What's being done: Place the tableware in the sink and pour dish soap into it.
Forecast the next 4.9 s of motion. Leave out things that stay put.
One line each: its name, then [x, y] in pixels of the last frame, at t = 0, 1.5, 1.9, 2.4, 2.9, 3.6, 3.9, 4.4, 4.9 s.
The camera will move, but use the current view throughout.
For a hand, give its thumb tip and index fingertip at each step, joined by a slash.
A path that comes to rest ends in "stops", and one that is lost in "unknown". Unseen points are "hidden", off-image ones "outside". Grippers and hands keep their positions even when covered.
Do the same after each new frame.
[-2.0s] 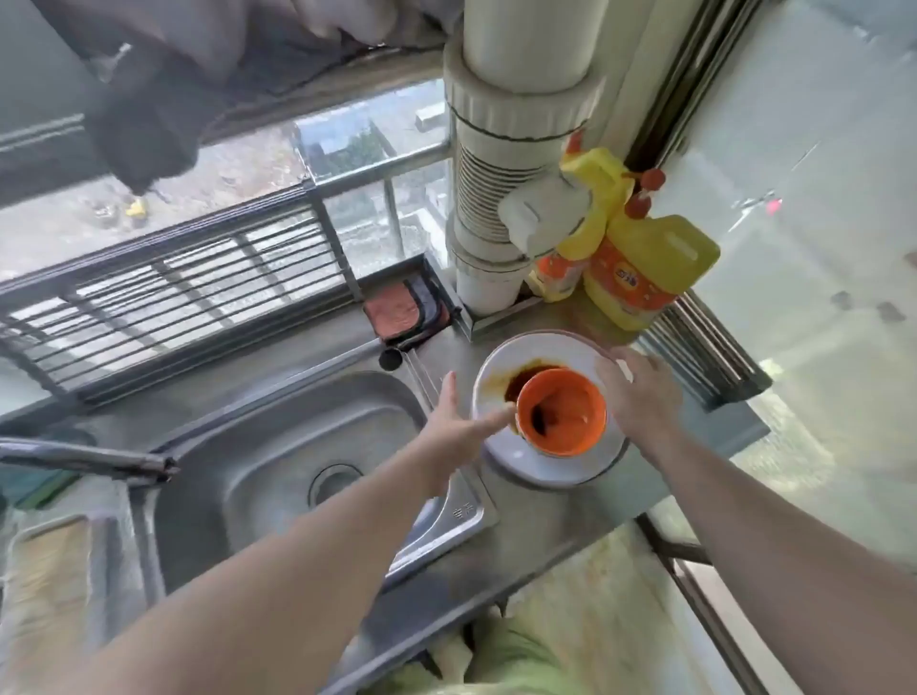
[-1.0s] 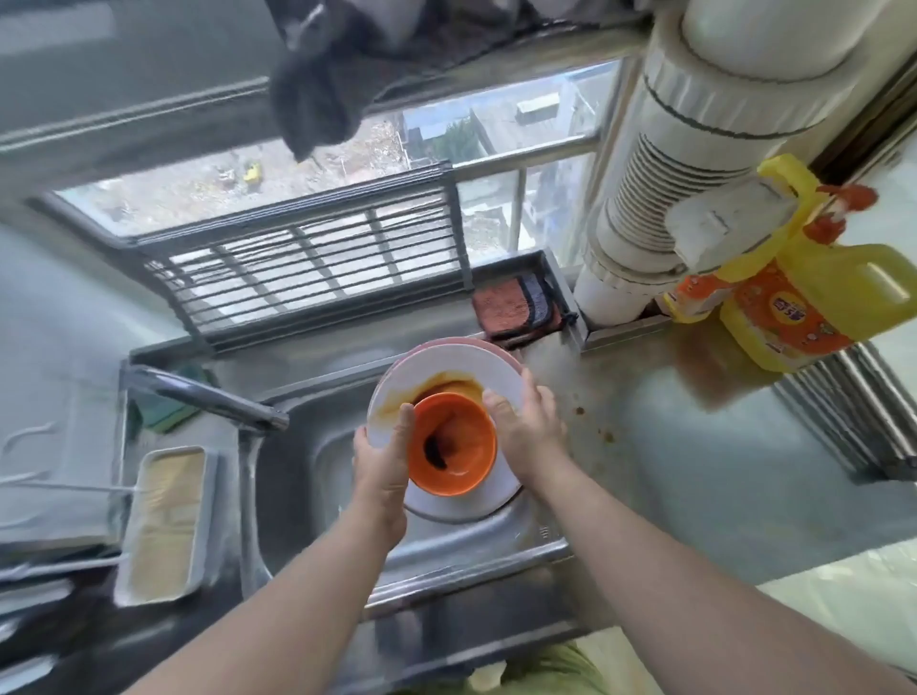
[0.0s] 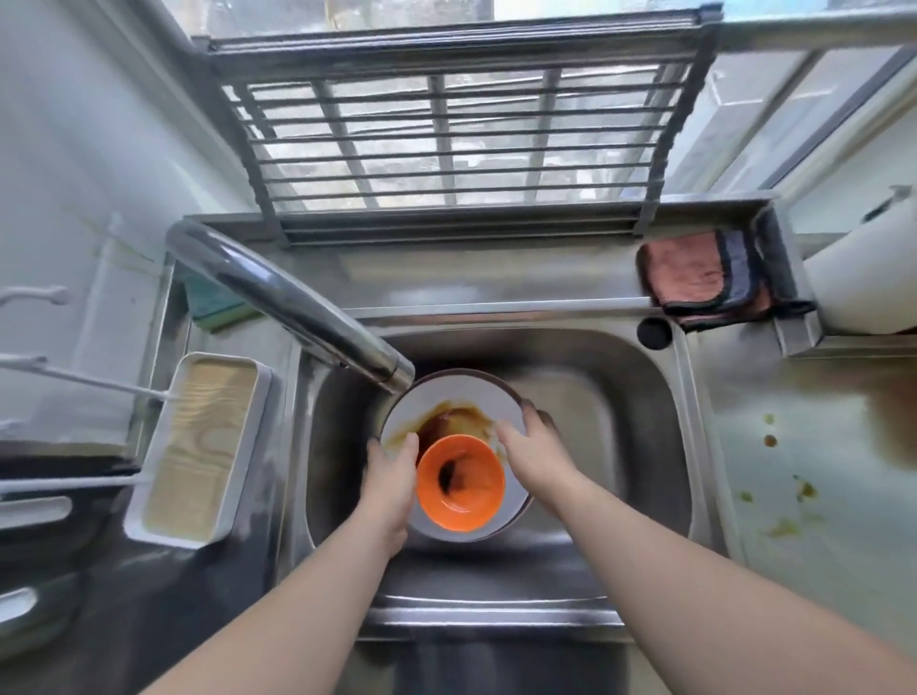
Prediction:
stack of dirty plates: [456, 451] hidden hidden [475, 467] stops
yellow dish soap pump jug: outside outside outside outside [620, 395] [660, 129] [632, 113] [699, 96] [699, 96]
left hand: [415, 428]/[372, 435] outside outside outside/[847, 377] [577, 405]/[539, 324] [543, 196]/[494, 138] [515, 186]/[467, 145] [515, 423]/[523, 389] [428, 510]/[428, 474]
right hand: [496, 414]/[517, 397] outside outside outside [642, 285]/[695, 306] [594, 119]/[616, 127] [568, 168]/[572, 132] [649, 244]/[654, 242] [486, 478]/[497, 452]

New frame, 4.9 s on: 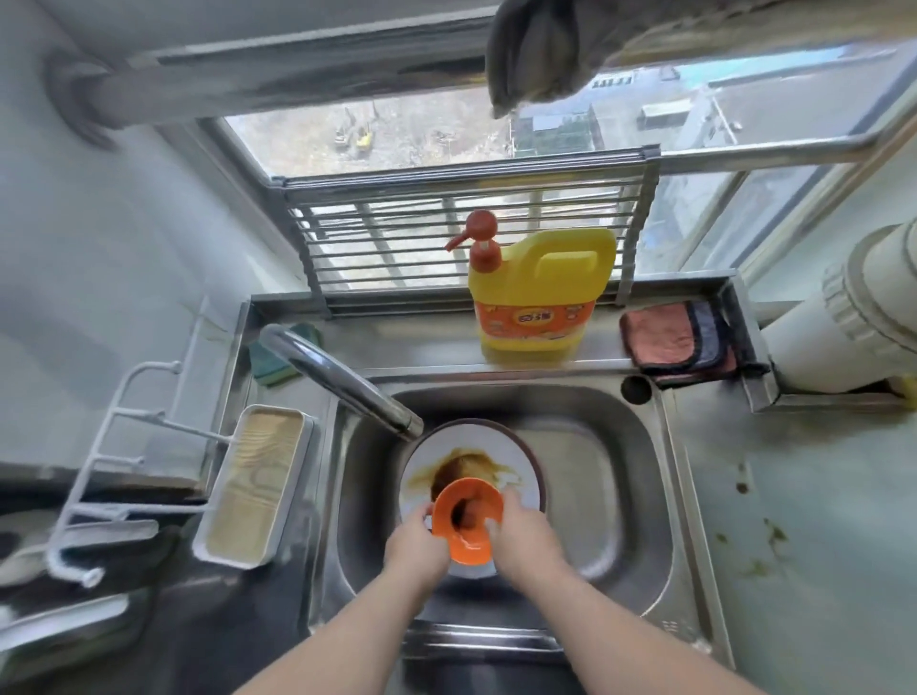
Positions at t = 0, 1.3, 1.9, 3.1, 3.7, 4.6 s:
orange bowl: [468, 520] [551, 393] [452, 309] [475, 293] [474, 300] [478, 301]
left hand: [440, 544]/[442, 512] [516, 404]/[511, 369] [420, 305]/[395, 287] [439, 300]/[421, 268] [439, 309]/[417, 277] [442, 310]/[422, 279]
right hand: [492, 517]/[503, 494] [597, 234]/[572, 232] [458, 216]/[456, 259] [502, 213]/[498, 238] [499, 224]/[496, 251] [498, 225]/[499, 248]

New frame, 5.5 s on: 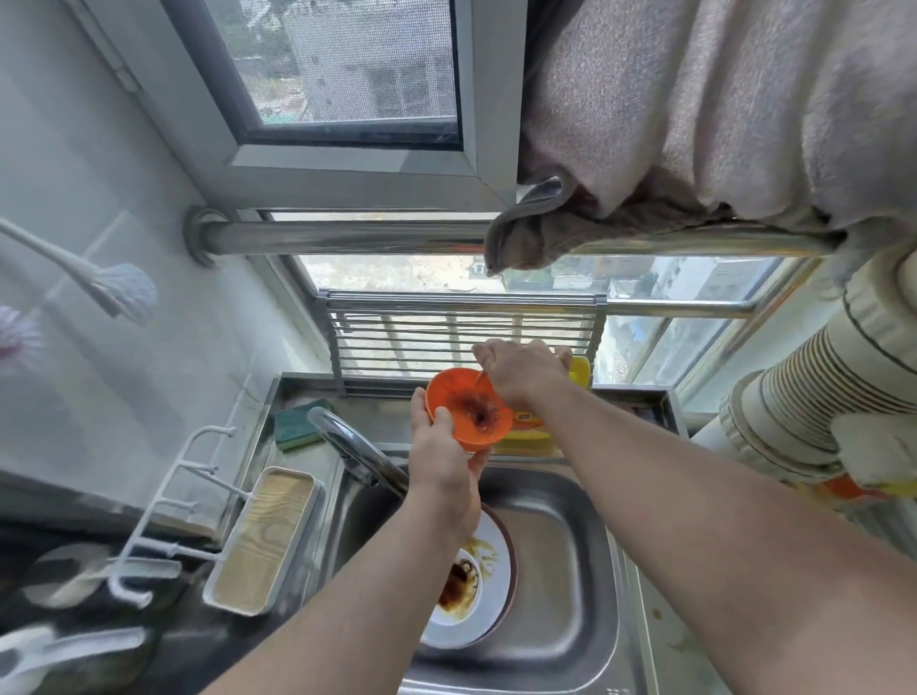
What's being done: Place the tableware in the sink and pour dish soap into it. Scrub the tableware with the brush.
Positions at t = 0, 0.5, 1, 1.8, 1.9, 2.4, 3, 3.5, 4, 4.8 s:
orange bowl: [468, 407] [487, 453] [310, 416] [38, 331] [41, 330] [41, 340] [313, 500] [435, 585] [426, 571] [436, 564]
white dish brush: [64, 261] [64, 261] [64, 261] [4, 196] [17, 198] outside [495, 306] [524, 542] [469, 581] [468, 584]
left hand: [438, 407]/[423, 385] [444, 455]/[450, 432] [242, 398]/[287, 392] outside/[7, 304] outside/[5, 302] outside/[24, 312] [255, 460]/[322, 458] [403, 566]/[423, 546] [394, 535]/[413, 541] [413, 527]/[430, 533]
right hand: [483, 347]/[482, 360] [543, 402]/[532, 395] [362, 333]/[347, 354] outside outside outside [492, 388]/[514, 372] [594, 583]/[576, 578] [472, 603]/[480, 589] [492, 639]/[489, 631]

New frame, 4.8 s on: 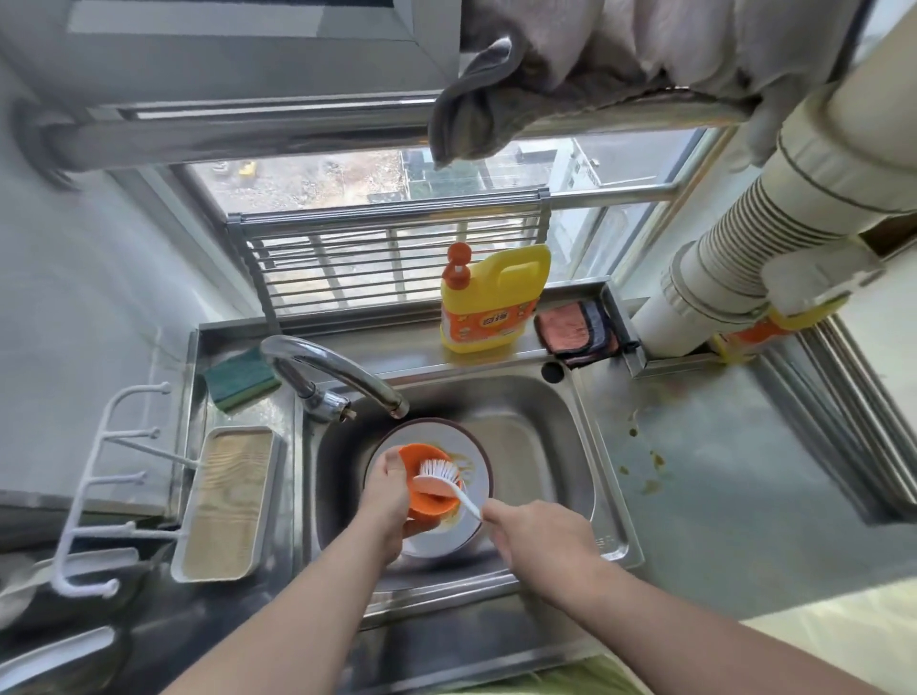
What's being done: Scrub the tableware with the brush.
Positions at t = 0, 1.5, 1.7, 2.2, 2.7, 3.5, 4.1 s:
orange bowl: [424, 480] [430, 493] [435, 505] [434, 489] [444, 480] [425, 492] [428, 502]
white dish brush: [457, 490] [467, 488] [457, 487] [440, 501] [453, 484] [460, 505] [452, 503]
left hand: [394, 451]/[411, 454] [414, 451]/[431, 464] [419, 456]/[433, 467] [390, 474]/[414, 469] [404, 457]/[427, 473] [392, 468]/[409, 472] [396, 471]/[403, 465]
right hand: [499, 523]/[494, 519] [517, 513]/[498, 508] [503, 501]/[477, 493] [482, 508]/[474, 516] [468, 512]/[472, 522] [488, 511]/[495, 521] [474, 512]/[476, 521]

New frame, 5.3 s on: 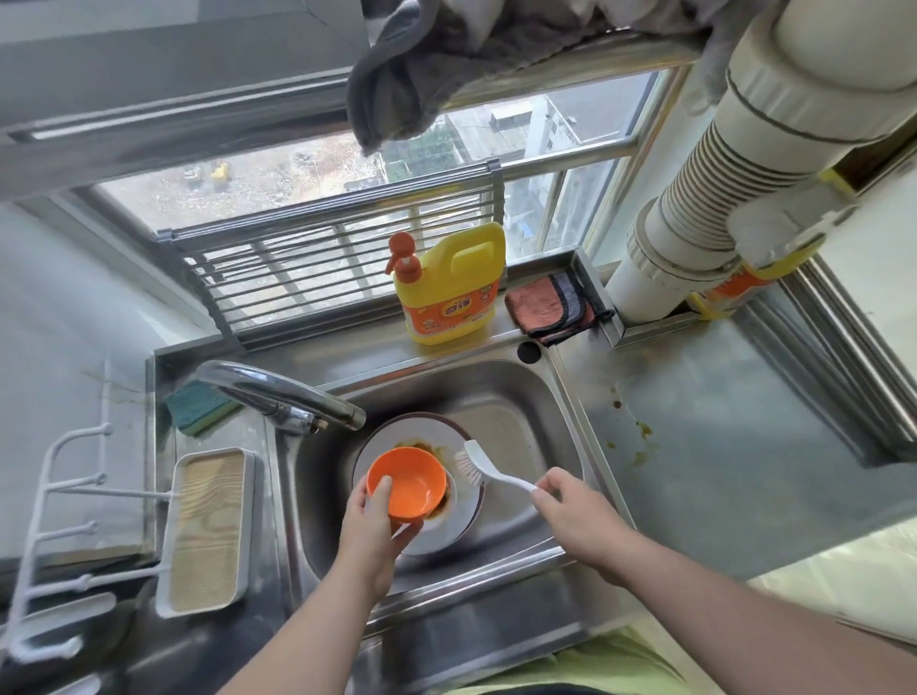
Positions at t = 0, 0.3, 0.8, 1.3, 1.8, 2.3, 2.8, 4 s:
orange bowl: [405, 483] [484, 472] [515, 442] stops
small white stained bowl: [428, 486] [428, 486] [428, 486] [423, 493] [408, 494] [387, 497] [395, 511] [390, 505]
white dish brush: [504, 477] [548, 441] [542, 457] [477, 475] [455, 486] [446, 497] [429, 522] [415, 514]
left hand: [393, 480]/[385, 473] [470, 497]/[466, 468] [511, 472]/[497, 451] [390, 501]/[387, 491] [383, 504]/[378, 489] [376, 494]/[385, 476] [367, 490]/[388, 489] [361, 468]/[382, 471]
right hand: [537, 488]/[540, 504] [580, 472]/[575, 481] [559, 467]/[564, 475] [505, 494]/[499, 495] [487, 505]/[481, 509] [476, 515]/[472, 510] [472, 543]/[456, 536] [436, 510]/[441, 517]

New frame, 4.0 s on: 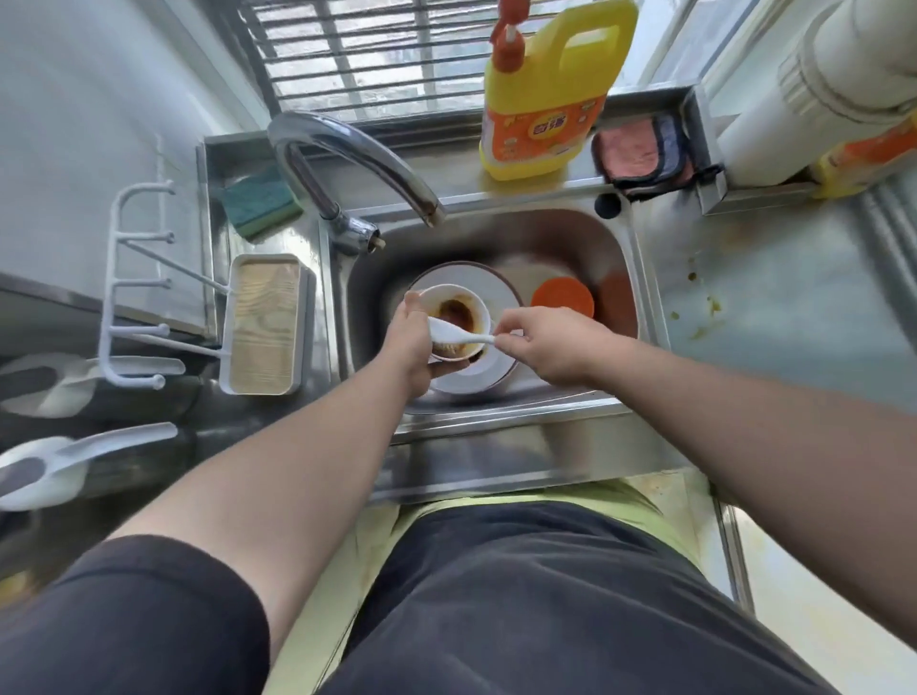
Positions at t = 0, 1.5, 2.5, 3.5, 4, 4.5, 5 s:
small white stained bowl: [451, 322] [459, 350] [462, 330] [454, 349] [447, 326] [453, 352] [453, 333]
left hand: [417, 293]/[435, 303] [444, 308]/[455, 311] [425, 311]/[459, 316] [443, 310]/[464, 324] [423, 288]/[445, 292] [435, 311]/[453, 312] [418, 308]/[439, 313]
right hand: [496, 336]/[497, 344] [538, 329]/[503, 326] [490, 368]/[483, 367] [515, 332]/[484, 345] [511, 339]/[512, 352] [538, 340]/[516, 343] [495, 326]/[489, 341]

